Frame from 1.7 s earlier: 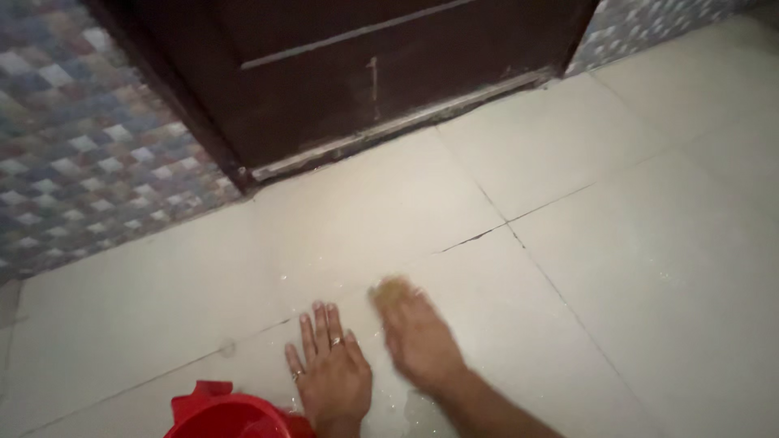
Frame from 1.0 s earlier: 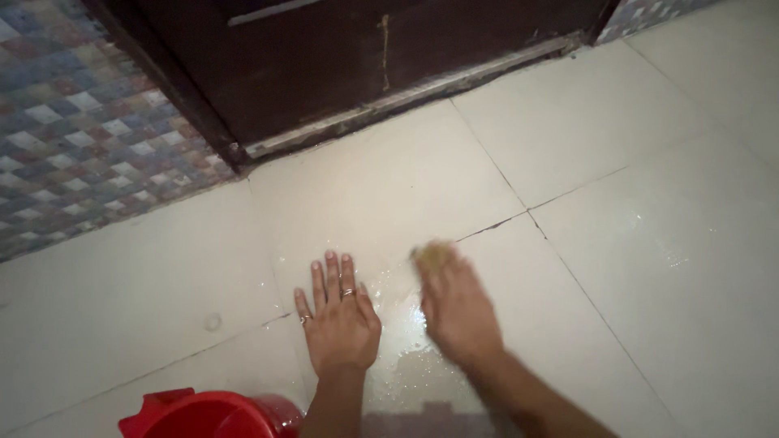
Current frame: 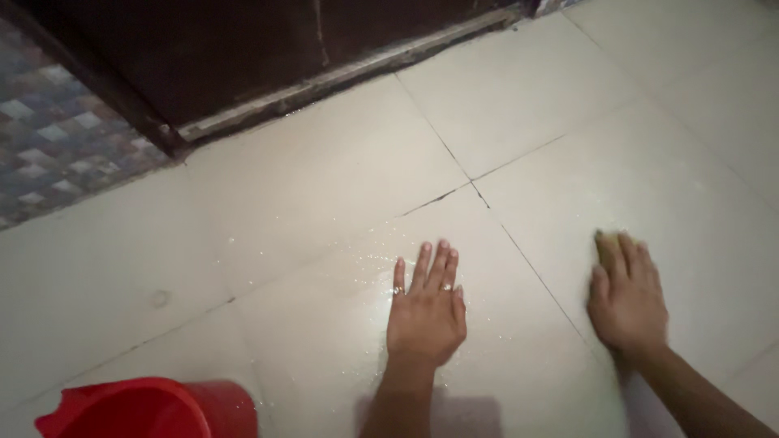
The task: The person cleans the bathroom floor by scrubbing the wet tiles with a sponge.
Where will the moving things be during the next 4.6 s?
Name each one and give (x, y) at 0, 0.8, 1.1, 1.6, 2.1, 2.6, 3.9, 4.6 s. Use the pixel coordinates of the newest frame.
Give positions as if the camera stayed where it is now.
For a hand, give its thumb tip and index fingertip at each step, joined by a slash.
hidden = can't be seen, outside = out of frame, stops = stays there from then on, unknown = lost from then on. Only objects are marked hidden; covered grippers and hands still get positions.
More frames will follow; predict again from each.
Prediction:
yellow and green sponge: (617, 251) (568, 257) (596, 342) (497, 302) (636, 269) (530, 328) (497, 155) (488, 154)
left hand: (459, 291)/(452, 247) (443, 301)/(438, 260) (440, 305)/(437, 265) (433, 308)/(431, 268) (431, 308)/(433, 267) (431, 302)/(433, 263) (441, 183)/(426, 149) (436, 167)/(421, 134)
right hand: (596, 268)/(605, 233) (550, 282)/(552, 244) (594, 372)/(569, 333) (485, 333)/(482, 290) (601, 276)/(620, 246) (521, 358)/(508, 318) (456, 191)/(451, 156) (483, 179)/(485, 148)

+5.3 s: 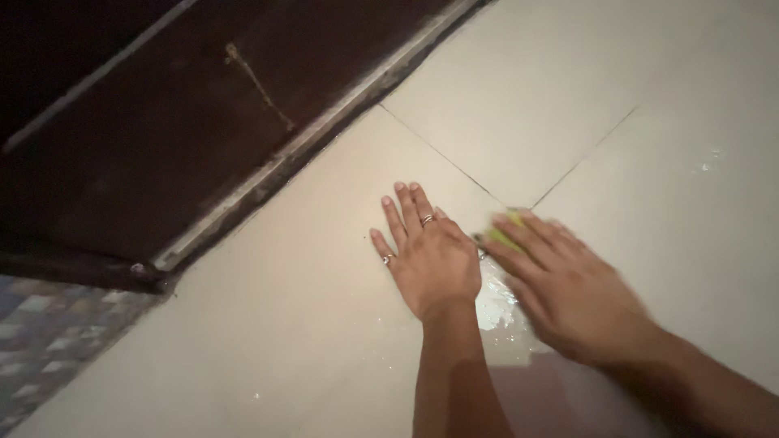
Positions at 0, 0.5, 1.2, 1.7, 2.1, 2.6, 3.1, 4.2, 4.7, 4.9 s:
yellow and green sponge: (512, 236) (480, 182) (501, 326) (628, 293) (706, 316) outside (756, 319) outside outside outside
left hand: (438, 215)/(413, 187) (431, 220)/(403, 189) (431, 359)/(404, 317) (415, 417)/(386, 378) (411, 426)/(378, 395) (660, 381)/(643, 341) (680, 333)/(676, 297) (730, 308)/(724, 261) outside outside/(775, 253)
right hand: (510, 282)/(489, 234) (475, 220)/(463, 180) (508, 378)/(486, 328) (604, 328)/(600, 270) (729, 355)/(673, 300) outside (765, 382)/(736, 327) outside outside outside

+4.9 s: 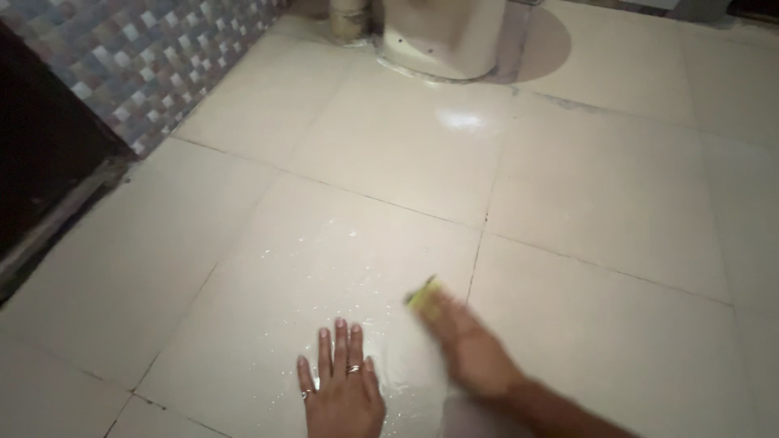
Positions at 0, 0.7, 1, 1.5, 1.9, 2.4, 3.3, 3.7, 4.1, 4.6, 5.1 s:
yellow and green sponge: (427, 299) (445, 303) (525, 279) (479, 318) (498, 289) (525, 241) (358, 331) (400, 217) (358, 280) (275, 242) (375, 195)
left hand: (365, 362)/(351, 325) (370, 359)/(357, 323) (374, 357)/(359, 321) (386, 349)/(369, 314) (484, 298)/(473, 262) (481, 298)/(473, 267) (269, 276)/(282, 245) (237, 286)/(242, 256) (237, 260)/(233, 227) (216, 261)/(221, 236) (203, 264)/(199, 227)
right hand: (452, 339)/(424, 304) (488, 338)/(452, 301) (542, 311)/(517, 273) (508, 350)/(479, 319) (523, 321)/(494, 288) (541, 270)/(521, 233) (363, 352)/(364, 327) (382, 243)/(396, 211) (357, 302)/(349, 275) (281, 269)/(283, 238) (351, 211)/(370, 183)

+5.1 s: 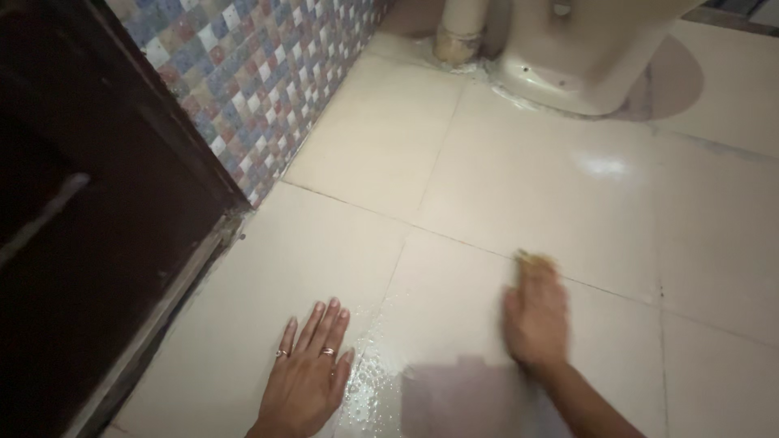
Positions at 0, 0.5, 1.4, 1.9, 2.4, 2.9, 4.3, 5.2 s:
yellow and green sponge: (536, 269) (439, 257) (317, 165) (307, 161) (432, 181) (635, 290) (689, 305) (681, 396)
left hand: (348, 353)/(341, 306) (321, 311)/(314, 275) (301, 239)/(282, 209) (290, 234)/(272, 205) (331, 247)/(318, 214) (474, 334)/(467, 291) (670, 422)/(616, 340) outside/(612, 332)
right hand: (506, 287)/(523, 252) (438, 283)/(431, 252) (312, 193)/(310, 165) (301, 193)/(297, 166) (422, 210)/(416, 178) (615, 314)/(624, 278) (699, 353)/(688, 308) outside/(671, 406)

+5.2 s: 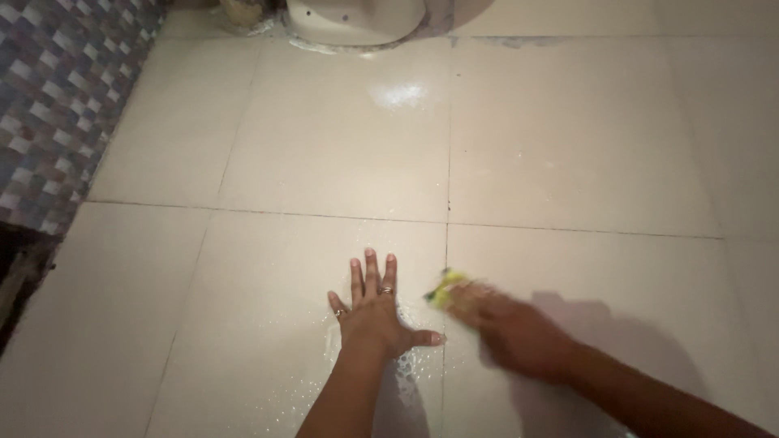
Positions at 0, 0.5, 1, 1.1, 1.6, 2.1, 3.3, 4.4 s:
yellow and green sponge: (450, 292) (428, 291) (461, 199) (449, 215) (451, 191) (404, 242) (379, 265) (352, 308)
left hand: (443, 351)/(389, 255) (394, 302)/(383, 268) (386, 315)/(377, 277) (384, 315)/(375, 277) (381, 316)/(373, 279) (360, 354)/(357, 310) (332, 372)/(341, 324) (299, 387)/(312, 336)
right hand: (492, 324)/(445, 303) (451, 319)/(421, 296) (469, 236)/(452, 200) (458, 249)/(442, 215) (451, 218)/(429, 195) (447, 274)/(395, 243) (392, 282)/(371, 274) (354, 338)/(340, 305)

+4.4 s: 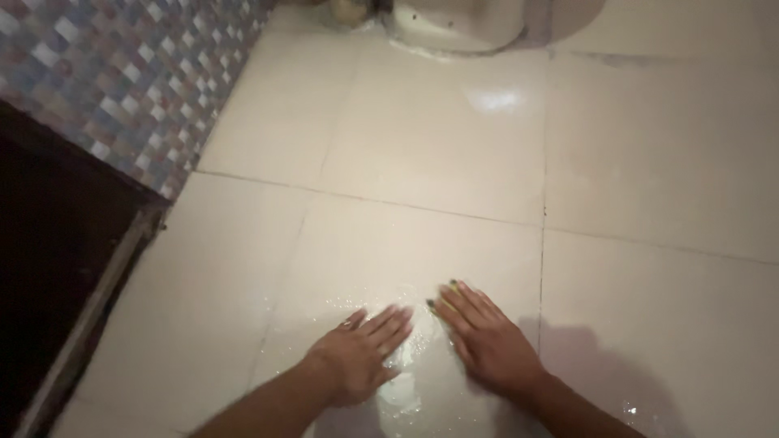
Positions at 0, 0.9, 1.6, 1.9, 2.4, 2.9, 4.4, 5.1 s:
yellow and green sponge: (452, 302) (377, 300) (334, 293) (413, 196) (314, 262) (253, 271) (294, 167) (284, 115)
left hand: (396, 372)/(406, 324) (309, 313)/(305, 276) (266, 317)/(261, 280) (244, 323)/(237, 287) (194, 329)/(183, 295) (206, 279)/(196, 249) (218, 179)/(208, 156) (229, 183)/(219, 156)
right hand: (452, 332)/(438, 297) (379, 332)/(366, 304) (341, 326)/(321, 298) (389, 212)/(407, 185) (320, 284)/(304, 269) (268, 304)/(242, 277) (298, 185)/(282, 175) (298, 136)/(279, 110)

